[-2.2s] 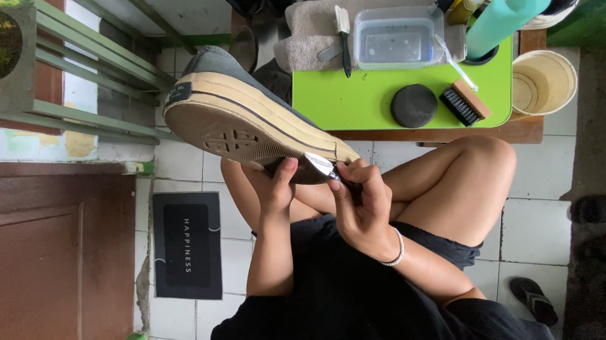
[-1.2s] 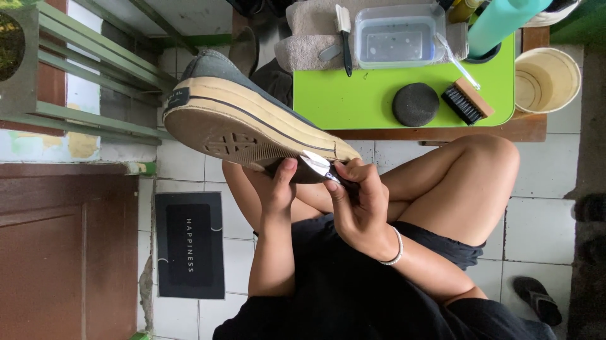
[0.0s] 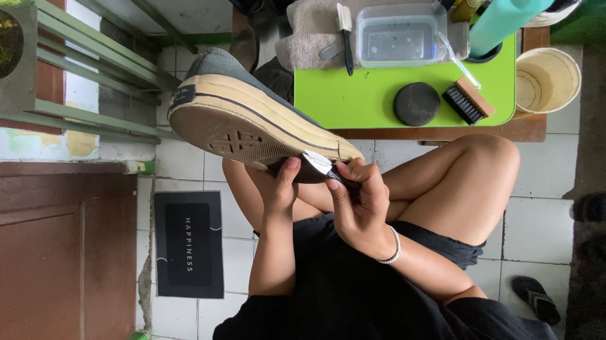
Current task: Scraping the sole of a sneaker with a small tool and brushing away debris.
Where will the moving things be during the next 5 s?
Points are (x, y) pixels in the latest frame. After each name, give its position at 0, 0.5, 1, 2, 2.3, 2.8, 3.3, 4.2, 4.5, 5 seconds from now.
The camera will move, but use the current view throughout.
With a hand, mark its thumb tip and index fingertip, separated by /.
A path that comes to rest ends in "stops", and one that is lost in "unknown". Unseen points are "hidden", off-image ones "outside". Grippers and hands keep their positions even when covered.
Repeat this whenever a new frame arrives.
grey canvas sneaker: (258, 119) (260, 119) (261, 121) (289, 129) (297, 135) (298, 134) (212, 144) (216, 135) (265, 126) (262, 133)
black-handled thread snips: (333, 173) (341, 175) (329, 172) (353, 154) (343, 145) (374, 136) (424, 125) (383, 144) (341, 112) (319, 83)
left hand: (298, 149)/(262, 127) (297, 151)/(263, 124) (300, 151)/(269, 127) (301, 149)/(289, 118) (309, 153)/(296, 123) (305, 150)/(289, 117) (214, 161)/(205, 134) (231, 142)/(204, 122) (283, 139)/(285, 119) (245, 147)/(284, 108)
right hand: (333, 178)/(345, 183) (339, 181)/(348, 182) (328, 180)/(337, 178) (353, 162)/(367, 149) (343, 154)/(358, 148) (373, 143)/(385, 134) (433, 132)/(430, 117) (376, 150)/(377, 134) (337, 121)/(338, 108) (324, 91)/(319, 85)

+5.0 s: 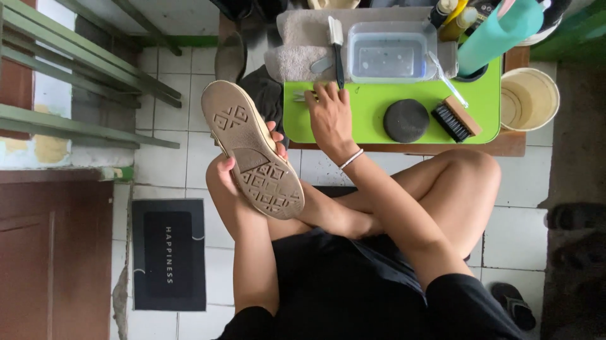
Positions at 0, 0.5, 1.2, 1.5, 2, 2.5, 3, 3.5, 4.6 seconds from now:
grey canvas sneaker: (250, 149) (249, 148) (248, 163) (250, 157) (234, 157) (231, 157) (239, 153) (244, 155) (263, 145)
round black sponge pad: (406, 121) (403, 120) (374, 122) (357, 102) (317, 131) (317, 118) (335, 170) (406, 125) (377, 137)
left hand: (232, 165)/(273, 124) (227, 166)/(269, 127) (221, 178)/(263, 133) (223, 165)/(259, 124) (205, 163)/(233, 121) (203, 164)/(233, 120) (216, 153)/(250, 117) (224, 149)/(254, 119) (242, 145)/(268, 119)
right hand: (314, 105)/(308, 98) (406, 126)/(415, 99) (378, 127)/(363, 116) (353, 105)/(344, 96) (318, 137)/(307, 126) (321, 124)/(308, 114) (340, 169)/(326, 160) (398, 134)/(398, 116) (497, 125)/(497, 121)

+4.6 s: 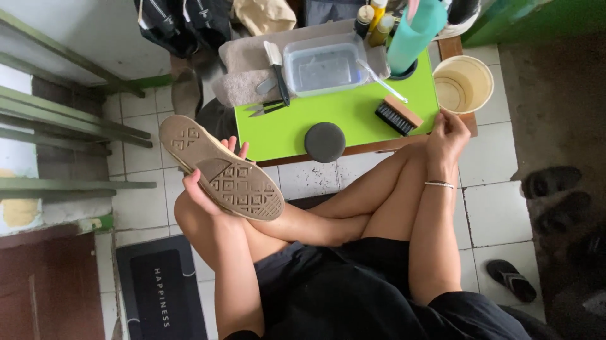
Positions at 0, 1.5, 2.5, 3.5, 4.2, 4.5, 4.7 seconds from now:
grey canvas sneaker: (220, 169) (217, 156) (219, 154) (175, 191) (191, 181) stops
black-handled thread snips: (266, 108) (266, 108) (266, 108) (266, 108) (267, 124) (267, 134) (286, 134)
left hand: (197, 173)/(221, 143) (194, 160)/(216, 130) (254, 173)/(226, 159) (176, 194)/(171, 179) (178, 209)/(167, 177) (183, 213)/(171, 184) (193, 214)/(172, 190)
right hand: (443, 111)/(442, 107) (270, 216)/(301, 159) (278, 228)/(302, 160) (298, 126)/(291, 116) (279, 128)/(271, 124) (270, 134)/(268, 134) (291, 137)/(286, 128)

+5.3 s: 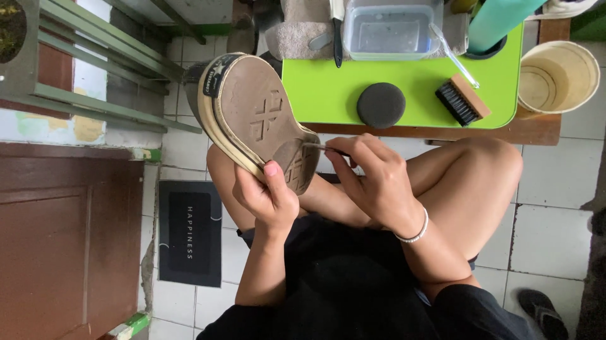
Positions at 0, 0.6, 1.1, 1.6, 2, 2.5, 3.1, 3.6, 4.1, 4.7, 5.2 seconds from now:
grey canvas sneaker: (256, 123) (252, 125) (249, 126) (243, 130) (246, 130) (246, 132) (251, 134) (256, 132) (267, 132) (278, 131) (253, 127)
black-handled thread snips: (331, 149) (327, 154) (327, 164) (328, 167) (332, 174) (335, 179) (351, 169) (358, 175) (380, 182) (378, 203) (361, 169)
left hand: (268, 168)/(256, 156) (264, 170)/(253, 153) (251, 168)/(244, 145) (237, 166)/(228, 139) (244, 164)/(234, 137) (229, 161)/(213, 132) (230, 155)/(211, 126) (236, 155)/(223, 128) (242, 154)/(243, 128) (253, 145)/(265, 127) (229, 125)/(219, 114)
right hand: (334, 152)/(328, 146) (326, 158)/(323, 152) (319, 165)/(319, 155) (324, 164)/(325, 152) (326, 168)/(329, 157) (328, 172)/(331, 163) (340, 160)/(348, 151) (344, 162)/(349, 149) (362, 171)/(368, 154) (352, 204)/(358, 179) (369, 154)/(356, 127)

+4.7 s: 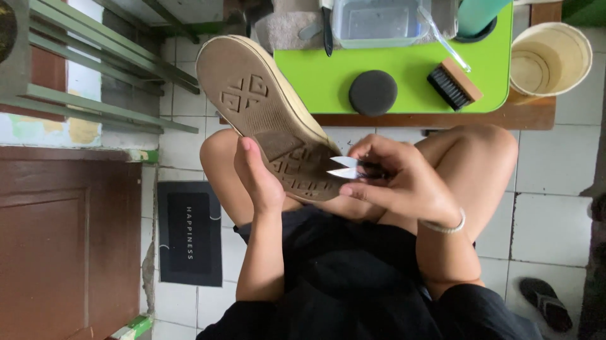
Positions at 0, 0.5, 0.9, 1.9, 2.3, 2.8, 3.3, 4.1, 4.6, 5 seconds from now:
grey canvas sneaker: (270, 121) (244, 117) (250, 118) (254, 115) (249, 113) (249, 117) (236, 121) (260, 126) (326, 133) (310, 122)
black-handled thread snips: (360, 169) (352, 132) (358, 156) (343, 136) (353, 142) (348, 140) (339, 154) (349, 136) (337, 156) (373, 119)
left hand: (244, 135)/(257, 117) (218, 114)/(210, 105) (220, 135)/(235, 114) (227, 123)/(234, 106) (215, 110)/(219, 103) (273, 124)/(220, 110) (277, 145)/(212, 125) (235, 125)/(234, 117) (310, 126)/(317, 110) (279, 106)/(325, 88)
right hand: (345, 189)/(350, 164) (360, 139)/(346, 112) (361, 156)/(374, 164) (345, 135)/(347, 135) (367, 132)/(367, 130) (343, 148)/(343, 127) (335, 158)/(338, 147) (333, 162)/(343, 125) (321, 184)/(327, 146) (342, 136)/(363, 110)

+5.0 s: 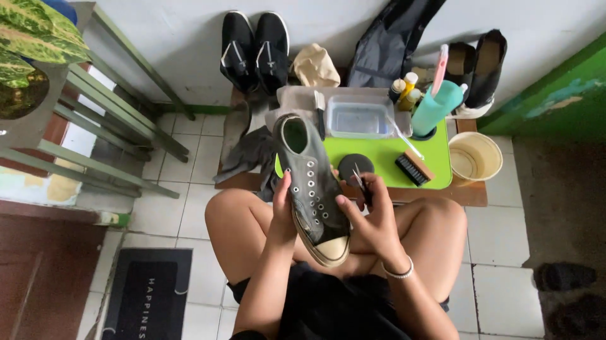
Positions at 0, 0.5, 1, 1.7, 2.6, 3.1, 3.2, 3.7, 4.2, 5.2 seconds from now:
grey canvas sneaker: (311, 187) (290, 160) (280, 131) (291, 133) (289, 130) stops
black-handled thread snips: (363, 186) (334, 176) (317, 142) (323, 154) (319, 156) (338, 162) (341, 168) (356, 167) (362, 164) (369, 147)
small grey plastic blade cap: (309, 120) (309, 120) (309, 120) (309, 120) (309, 120) (309, 120) (309, 120) (320, 131) (332, 143) (357, 146)
left hand: (288, 173)/(323, 162) (277, 141)/(293, 140) (275, 139)/(272, 131) (280, 140)/(274, 137) (274, 138)/(271, 135) (281, 136)/(262, 124) (293, 131)/(280, 115) (311, 128)/(308, 121) (334, 152)/(339, 140) (342, 203)/(342, 190)
right hand: (339, 198)/(354, 179) (317, 180)/(327, 167) (314, 145)/(315, 142) (321, 160)/(329, 154) (315, 161)/(323, 154) (334, 167)/(342, 156) (339, 173)/(348, 160) (351, 172)/(361, 162) (362, 167)/(364, 158) (370, 151)/(370, 137)

